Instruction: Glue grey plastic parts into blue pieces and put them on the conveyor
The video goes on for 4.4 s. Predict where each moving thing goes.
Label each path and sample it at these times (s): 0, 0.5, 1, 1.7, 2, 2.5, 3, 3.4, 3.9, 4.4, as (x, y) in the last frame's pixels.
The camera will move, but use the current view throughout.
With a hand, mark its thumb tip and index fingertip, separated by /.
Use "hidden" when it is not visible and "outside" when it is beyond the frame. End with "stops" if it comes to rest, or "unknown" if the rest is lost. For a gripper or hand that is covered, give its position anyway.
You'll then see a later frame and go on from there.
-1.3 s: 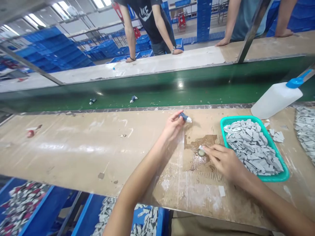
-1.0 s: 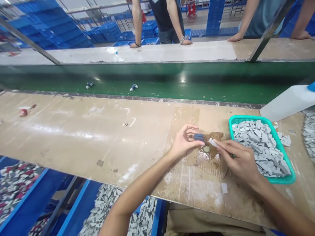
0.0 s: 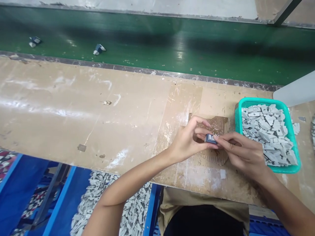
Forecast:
blue plastic piece: (211, 139) (206, 128) (208, 86) (199, 59) (115, 36) stops
small grey plastic part: (213, 138) (203, 121) hidden hidden hidden hidden hidden hidden hidden hidden
small grey plastic part: hidden hidden hidden hidden (242, 125) (215, 136) (208, 135) (206, 135) (208, 131) (209, 132)
left hand: (218, 149)/(208, 128) (206, 124)/(202, 120) (210, 80)/(205, 80) (198, 55)/(196, 52) (212, 105)/(213, 102) (188, 102)/(191, 101) (188, 103)/(192, 101) (188, 103)/(193, 102) (188, 101)/(192, 100) (219, 79)/(217, 77)
right hand: (226, 145)/(212, 140) (247, 131)/(251, 113) outside (245, 126)/(239, 121) (247, 126)/(240, 127) (220, 136)/(212, 136) (212, 140)/(209, 139) (211, 141)/(208, 139) (217, 140)/(207, 133) (219, 138)/(207, 134)

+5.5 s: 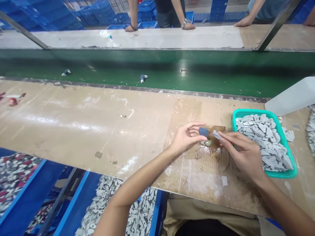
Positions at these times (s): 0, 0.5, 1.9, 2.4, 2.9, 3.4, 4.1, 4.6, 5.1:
blue plastic piece: (203, 132) (211, 144) hidden (197, 79) (141, 81) stops
small grey plastic part: (217, 135) (212, 141) hidden hidden hidden hidden hidden hidden hidden
small grey plastic part: hidden hidden hidden hidden (238, 135) (229, 139) (206, 142) (206, 141) (208, 138)
left hand: (208, 141)/(205, 126) (214, 152)/(205, 136) unknown
right hand: (223, 140)/(216, 132) (222, 147)/(213, 141) (267, 124)/(258, 118) (248, 139)/(240, 140) (240, 137)/(237, 135) (228, 141)/(222, 139) (212, 147)/(204, 142) (213, 147)/(205, 141) (217, 147)/(206, 140)

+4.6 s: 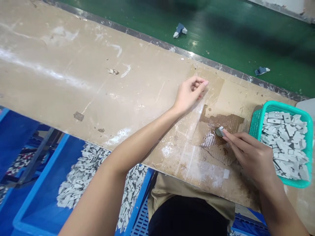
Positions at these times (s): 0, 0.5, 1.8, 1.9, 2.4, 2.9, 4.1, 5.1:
blue plastic piece: (262, 71) (262, 71) (240, 136) (240, 137) (240, 138) (237, 136) (226, 42) (171, 13)
small grey plastic part: (222, 131) (224, 128) (242, 134) (240, 135) (236, 134) (228, 133) hidden hidden
left hand: (207, 82)/(206, 86) (227, 70)/(223, 69) (236, 146)/(228, 123) (235, 146)/(227, 124) (234, 147)/(223, 126) (232, 144)/(221, 125) (227, 45)/(228, 38) (274, 142)/(255, 128)
right hand: (229, 140)/(221, 131) (234, 140)/(222, 130) (251, 145)/(255, 136) (250, 145)/(253, 137) (248, 143)/(241, 135) (239, 142)/(227, 136) (265, 132)/(256, 124) (264, 136)/(265, 136)

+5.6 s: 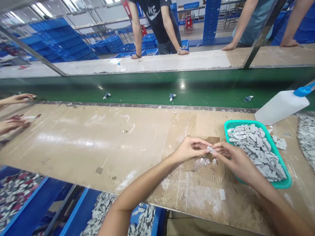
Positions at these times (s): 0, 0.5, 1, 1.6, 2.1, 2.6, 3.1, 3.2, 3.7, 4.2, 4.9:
blue plastic piece: (249, 98) (249, 98) (249, 98) (249, 98) (249, 98) (206, 97) (190, 129) (192, 134) (206, 152) (206, 155) (199, 151)
small grey plastic part: (211, 150) (203, 151) (202, 152) (201, 151) (204, 149) (203, 148) (204, 150) (205, 150) (206, 150) (203, 151) (199, 150)
left hand: (212, 154)/(213, 147) (181, 119)/(184, 122) (183, 119)/(185, 122) (183, 120)/(185, 122) (202, 106)/(200, 106) (211, 98)/(210, 94) (191, 128)/(189, 121) (193, 136)/(189, 125) (206, 158)/(198, 144) (205, 157)/(195, 146) (198, 152)/(195, 142)
right hand: (212, 153)/(210, 151) (207, 156)/(206, 158) (206, 159)/(209, 164) (207, 157)/(204, 160) (210, 155)/(207, 161) (210, 154)/(208, 159) (209, 154)/(205, 157) (210, 154)/(205, 155) (214, 157)/(207, 153) (212, 160)/(202, 156) (217, 158)/(216, 146)

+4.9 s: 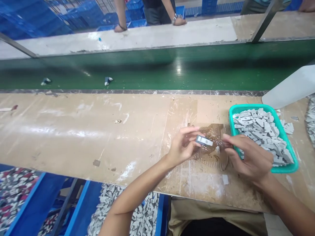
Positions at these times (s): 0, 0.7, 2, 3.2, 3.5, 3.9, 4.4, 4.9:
blue plastic piece: (202, 141) (200, 96) (152, 88) stops
small grey plastic part: hidden hidden (242, 121) (207, 138) (204, 141) (203, 140) stops
left hand: (201, 142)/(199, 132) (197, 95)/(194, 92) (193, 115)/(193, 112) (184, 110)/(185, 109) (179, 108)/(180, 107) stops
right hand: (223, 148)/(226, 136) (264, 120)/(264, 112) (242, 121)/(238, 121) (212, 144)/(206, 139) (209, 147)/(204, 145) (209, 148)/(203, 145) (211, 147)/(202, 143) (214, 145)/(204, 141)

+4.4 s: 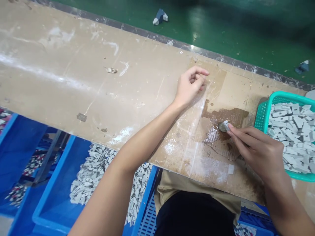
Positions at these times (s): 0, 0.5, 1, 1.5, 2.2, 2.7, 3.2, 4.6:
blue plastic piece: (302, 67) (302, 67) (302, 67) (302, 67) (275, 31) (246, 114) (244, 131) (239, 120)
small grey plastic part: (226, 125) (232, 123) (231, 125) (228, 123) (230, 121) (265, 125) (253, 130) (224, 109)
left hand: (203, 79)/(207, 76) (202, 79)/(206, 77) (207, 79)/(206, 79) (229, 69)/(233, 67) (255, 53)/(254, 47) (241, 128)/(233, 116) (249, 145)/(252, 134) (226, 109)/(221, 110)
right hand: (233, 135)/(225, 128) (241, 135)/(232, 127) (245, 135)/(229, 126) (236, 132)/(223, 125) (238, 130)/(224, 124) (268, 136)/(275, 124) (259, 141)/(280, 134) (308, 130)/outside

